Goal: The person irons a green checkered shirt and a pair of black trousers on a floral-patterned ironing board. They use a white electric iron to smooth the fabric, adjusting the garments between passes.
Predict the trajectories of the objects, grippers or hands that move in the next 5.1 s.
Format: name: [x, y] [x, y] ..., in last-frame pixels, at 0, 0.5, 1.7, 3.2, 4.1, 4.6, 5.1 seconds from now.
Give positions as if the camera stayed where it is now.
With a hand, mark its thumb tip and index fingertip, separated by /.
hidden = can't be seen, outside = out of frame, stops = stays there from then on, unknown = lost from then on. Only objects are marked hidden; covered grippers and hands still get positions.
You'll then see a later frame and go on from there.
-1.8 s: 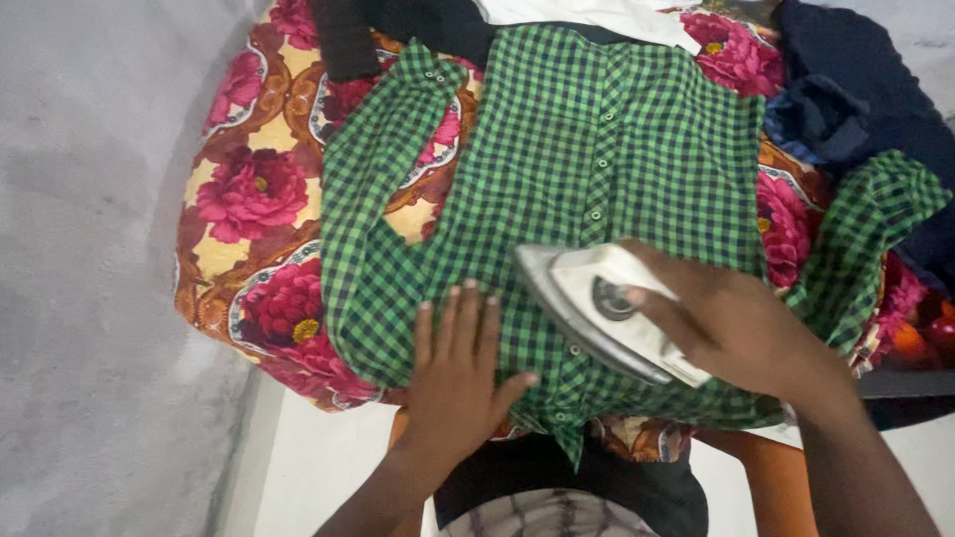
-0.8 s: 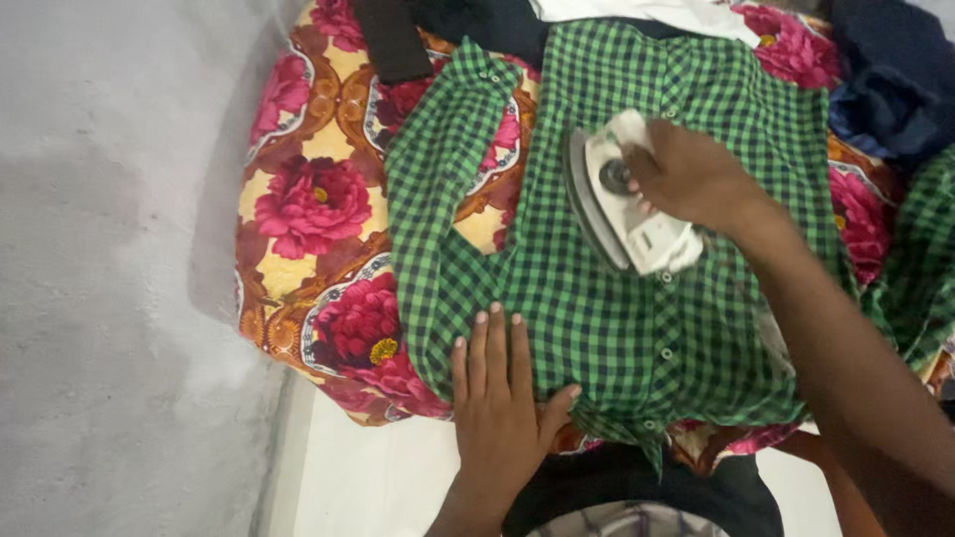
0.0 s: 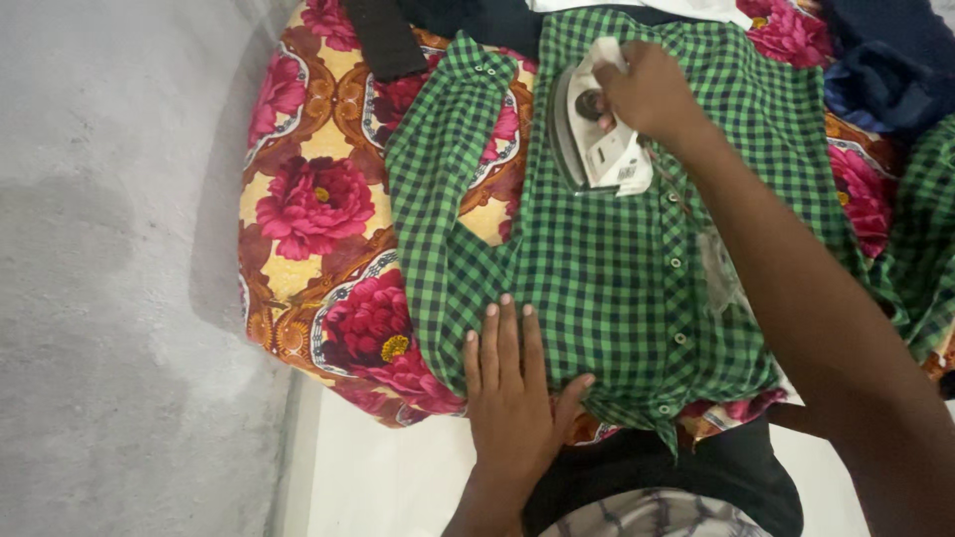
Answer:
white electric iron: [597, 127] [591, 200] [637, 258] outside outside stops
green checkered shirt: [668, 224] [668, 224] [668, 224] [668, 224] [668, 224] [668, 224] [717, 278]
left hand: [590, 374]/[525, 310] [589, 376]/[524, 311] [593, 365]/[528, 301] [681, 382]/[647, 316] [676, 417]/[650, 347] [624, 428]/[618, 392] [694, 442]/[703, 406]
right hand: [601, 65]/[615, 79] [584, 149]/[592, 170] [622, 242]/[605, 216] outside outside [664, 424]/[677, 383] [715, 411]/[710, 396]

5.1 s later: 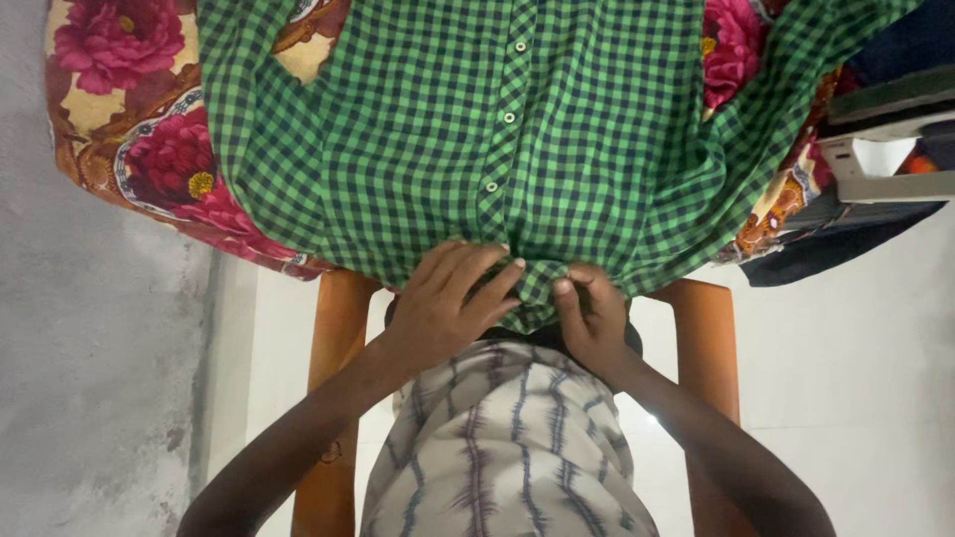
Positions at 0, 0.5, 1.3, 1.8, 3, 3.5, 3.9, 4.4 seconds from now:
green checkered shirt: [507, 112] [499, 128] [499, 135] [492, 135] [510, 133] [577, 86] [610, 34] outside
left hand: [514, 303]/[517, 265] [496, 295]/[521, 272] [474, 350]/[483, 334] [481, 358]/[487, 341] [370, 262]/[361, 222] [356, 160]/[340, 134] outside outside
right hand: [560, 288]/[561, 275] [558, 291]/[558, 273] [597, 263]/[611, 231] [579, 282]/[586, 260] [586, 323]/[565, 291] [737, 189]/[745, 157] [827, 21]/[830, 25] outside

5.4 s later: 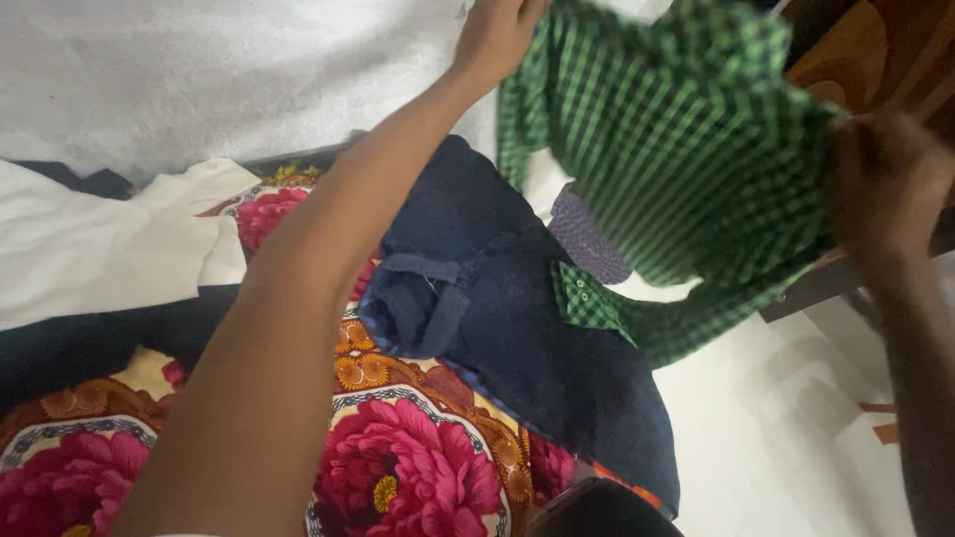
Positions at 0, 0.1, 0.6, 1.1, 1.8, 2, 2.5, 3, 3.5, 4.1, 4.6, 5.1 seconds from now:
green checkered shirt: [679, 164] [648, 196] [682, 210] [653, 194] [520, 235] [523, 241] [490, 244] [481, 245] [497, 260] [507, 251] [513, 267] [511, 282]
left hand: outside/[538, 7] [535, 37]/[512, 46] [475, 93]/[477, 95] [470, 38]/[468, 37] [372, 125]/[372, 115] [379, 151]/[370, 131] [513, 380]/[520, 328] [491, 367]/[487, 332] [485, 348]/[486, 328] [480, 333]/[483, 314] [480, 338]/[482, 318] [473, 354]/[472, 316]
right hand: [847, 135]/[850, 152] [821, 149]/[824, 161] [851, 147]/[843, 166] [776, 187]/[784, 210] [617, 372]/[609, 359] [614, 407]/[608, 368] [675, 381]/[674, 342] [715, 311]/[715, 294] [765, 390]/[753, 369] [910, 333]/[934, 314] [900, 488]/[911, 476] outside/[779, 519]

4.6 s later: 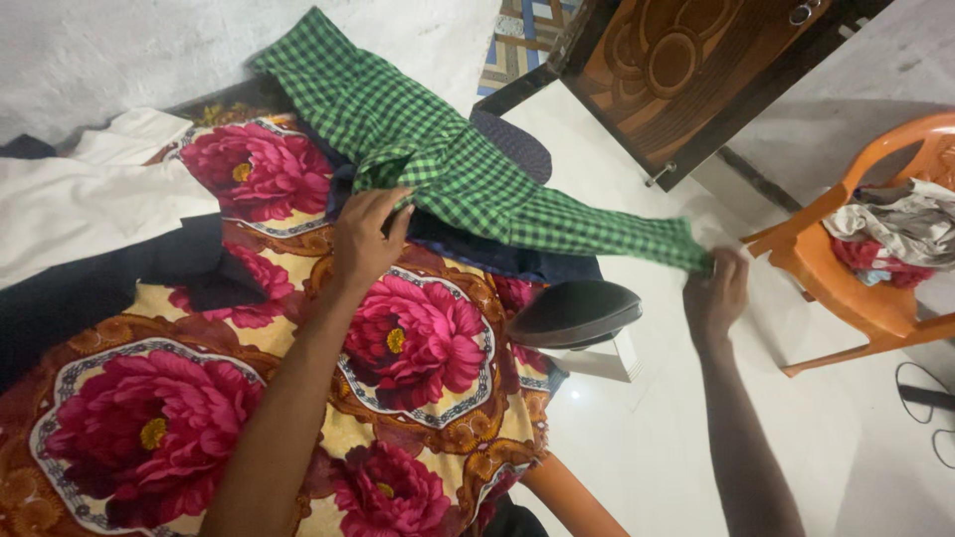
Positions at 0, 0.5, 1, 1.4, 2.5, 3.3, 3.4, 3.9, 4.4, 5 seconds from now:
green checkered shirt: [425, 149] [421, 158] [415, 157] [415, 158] [444, 145] [438, 147] [438, 151] [432, 155] [432, 153] [412, 159]
left hand: [408, 208]/[406, 191] [404, 221]/[397, 189] [405, 214]/[397, 184] [399, 206]/[396, 190] [329, 85]/[316, 90] [319, 87]/[309, 104] [337, 104]/[308, 101] [357, 171]/[350, 158] [393, 186]/[365, 160] [425, 243]/[434, 214]
right hand: [708, 269]/[711, 257] [628, 332]/[641, 310] [591, 290]/[577, 267] [599, 290]/[588, 272] [480, 244]/[480, 225] [484, 241]/[482, 231] [485, 245]/[482, 235] [492, 244]/[487, 239] [497, 242]/[493, 247] [554, 208]/[556, 193]

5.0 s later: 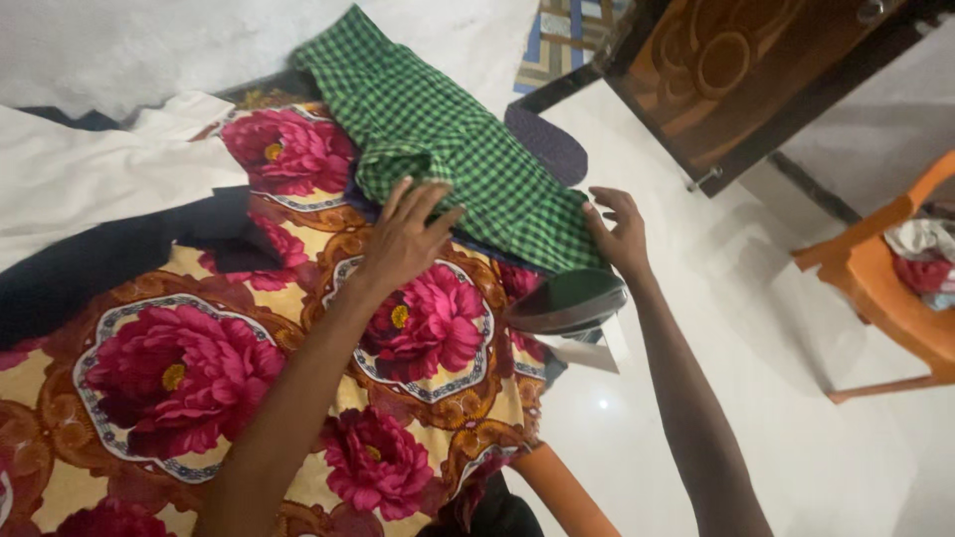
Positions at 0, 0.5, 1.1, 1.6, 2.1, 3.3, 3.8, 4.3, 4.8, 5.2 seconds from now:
green checkered shirt: [448, 149] [442, 141] [455, 145] [443, 130] [457, 145] [485, 123] stops
white garment: [104, 172] [104, 172] [104, 172] [104, 172] [104, 172] [104, 172] [104, 172] [25, 180] [138, 106] [128, 131]
left hand: [449, 235]/[459, 207] [516, 262]/[537, 237] [551, 273]/[556, 264] [583, 262]/[584, 255] [576, 258]/[579, 251] [334, 355]/[332, 332] [258, 317]/[252, 303] [174, 293]/[180, 292] [158, 295]/[172, 288] [193, 293]/[196, 285]
right hand: [588, 208]/[594, 192] [596, 228]/[595, 242] [635, 290]/[638, 269] [605, 282]/[620, 254] [655, 320]/[657, 302] [466, 443]/[462, 423] [233, 297]/[220, 268] [63, 254]/[44, 218] [212, 43]/[216, 43] [169, 171]/[175, 121]

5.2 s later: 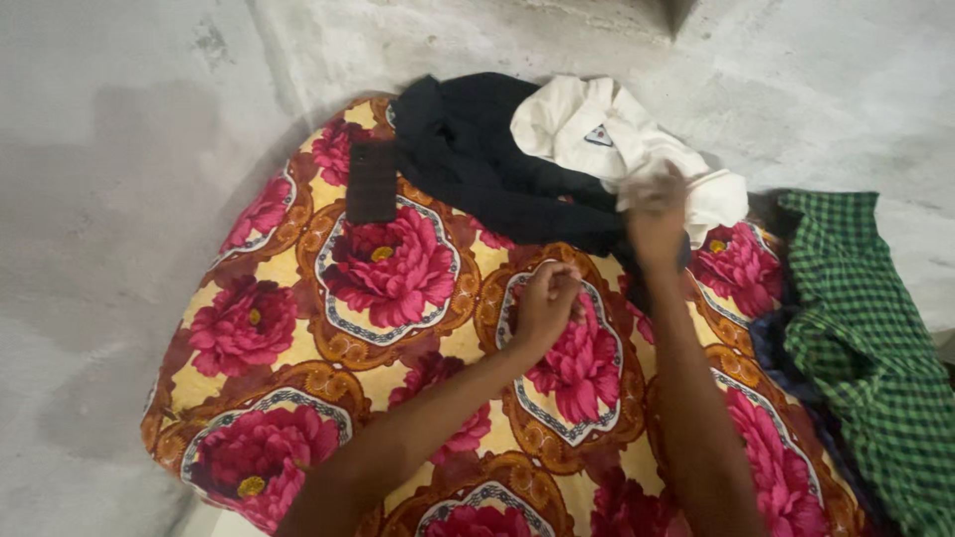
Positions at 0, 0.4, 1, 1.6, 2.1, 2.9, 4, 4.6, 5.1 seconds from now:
white garment: [627, 149] [617, 149] [696, 148] [701, 154] [701, 154] [701, 154] [701, 154] [701, 154] hidden
black trousers: [500, 172] [500, 172] [500, 172] [500, 172] [555, 175] [573, 243] [416, 250] [416, 253] [433, 259]
left hand: [577, 278]/[578, 273] [572, 274]/[572, 268] [579, 278]/[578, 268] [563, 261]/[567, 258] [478, 235]/[518, 224] [519, 142]/[541, 139] [331, 274]/[312, 260] [450, 377]/[460, 341] [433, 381]/[432, 355]
right hand: [632, 192]/[670, 167] [618, 181]/[629, 162] [733, 166]/[773, 172] [566, 196]/[574, 191] [695, 355]/[699, 352] outside [736, 497]/[756, 499] [729, 503]/[749, 500] [728, 499]/[744, 507]

